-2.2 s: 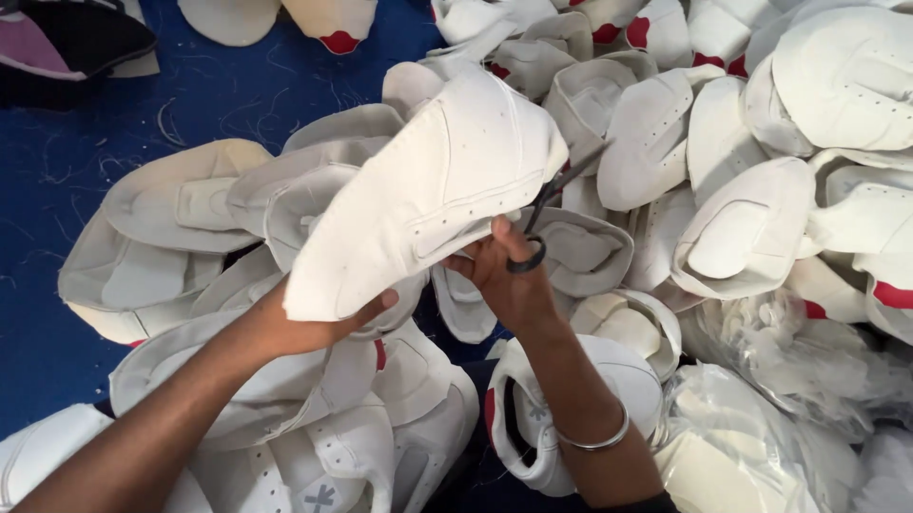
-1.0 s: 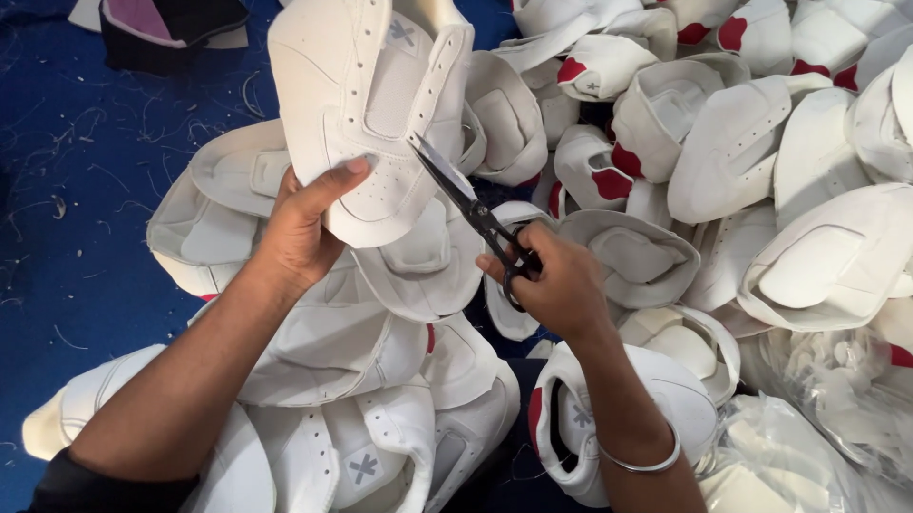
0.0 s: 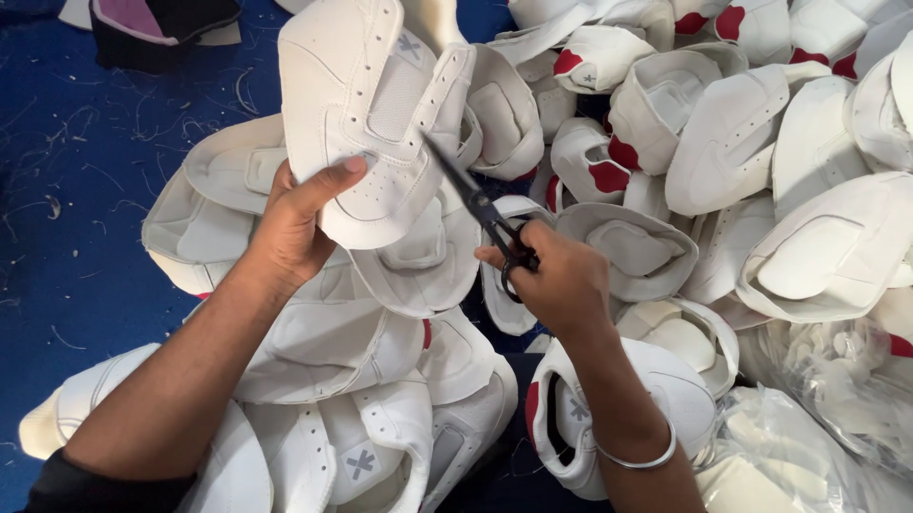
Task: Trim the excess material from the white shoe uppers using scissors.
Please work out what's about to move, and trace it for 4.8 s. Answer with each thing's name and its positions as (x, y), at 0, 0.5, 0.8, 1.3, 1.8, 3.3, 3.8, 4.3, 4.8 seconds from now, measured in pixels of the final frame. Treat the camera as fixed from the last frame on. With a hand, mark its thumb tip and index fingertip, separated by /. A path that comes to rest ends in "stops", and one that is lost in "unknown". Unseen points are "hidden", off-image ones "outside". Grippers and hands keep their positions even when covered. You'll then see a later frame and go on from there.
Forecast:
white shoe upper: (375, 117) (392, 131) (401, 146) (390, 130) (385, 130) (457, 184) (451, 183) (459, 179) (461, 177)
black-handled scissors: (482, 208) (467, 216) (468, 215) (507, 188) (488, 196) (583, 202) (581, 209) stops
left hand: (358, 167)/(366, 134) (378, 185)/(386, 154) (383, 195)/(389, 162) (357, 171)/(358, 146) (360, 175)/(371, 144) (450, 254)/(456, 212) (440, 241)/(441, 231) (398, 208)/(400, 195) (409, 215)/(418, 211)
right hand: (481, 253)/(525, 257) (470, 265)/(526, 260) (473, 258)/(528, 257) (478, 252)/(534, 242) (484, 246)/(534, 247) (481, 266)/(477, 228) (472, 279)/(479, 239) (476, 272)/(488, 236) (474, 273)/(484, 228)

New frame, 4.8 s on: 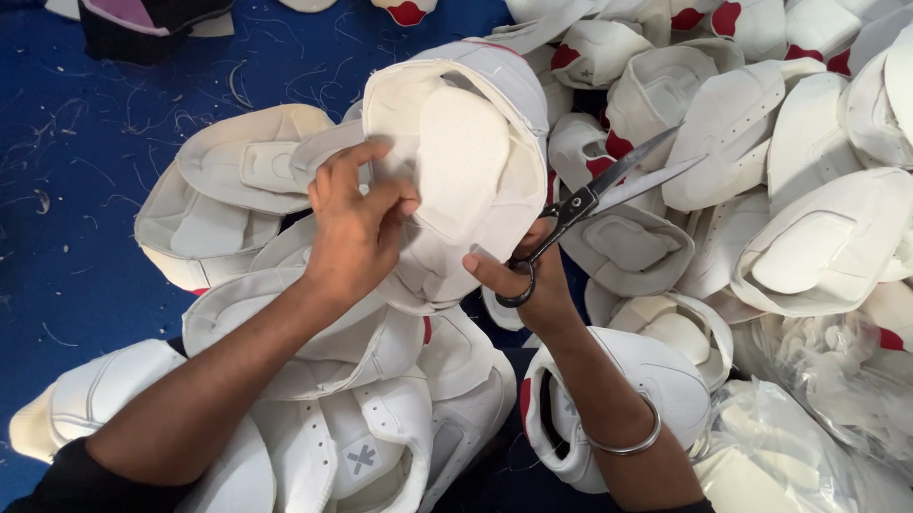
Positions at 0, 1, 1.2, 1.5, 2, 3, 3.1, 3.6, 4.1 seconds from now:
white shoe upper: (456, 168) (451, 165) (441, 164) (430, 170) (375, 121) (378, 123) (385, 129) (401, 132) (411, 135)
black-handled scissors: (581, 204) (573, 214) (576, 209) (576, 206) (485, 199) (466, 212) (459, 218) (453, 222) (452, 222)
left hand: (403, 207)/(413, 203) (412, 215)/(417, 207) (406, 216)/(405, 207) (394, 218)/(397, 210) (359, 180)/(360, 174) (363, 173)/(363, 171) (367, 177)/(367, 174) (368, 181)/(375, 175) (377, 185)/(379, 179)
right hand: (470, 265)/(480, 220) (465, 266)/(466, 227) (469, 258)/(475, 224) (465, 260)/(469, 231) (507, 239)/(530, 216) (465, 261)/(521, 247) (464, 259)/(516, 250) (463, 257)/(513, 251) (466, 266)/(511, 263)

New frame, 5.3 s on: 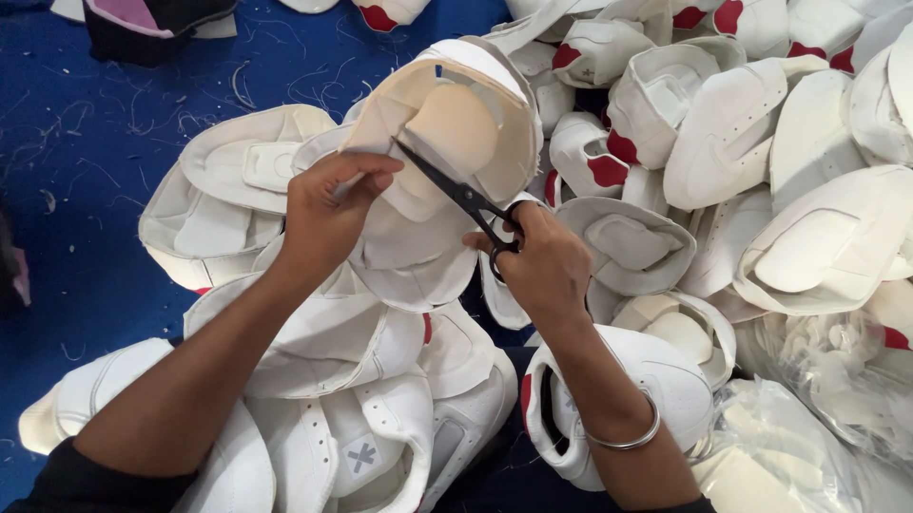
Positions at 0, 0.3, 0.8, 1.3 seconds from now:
white shoe upper: (439, 150) (438, 152) (434, 150) (397, 126)
black-handled scissors: (466, 195) (474, 190) (494, 181) (531, 166)
left hand: (387, 178)/(396, 165) (387, 178)/(399, 161) (382, 173)/(395, 154) (343, 147)/(351, 126)
right hand: (464, 235)/(515, 231) (468, 233)/(521, 230) (477, 240)/(523, 247) (502, 211)/(528, 219)

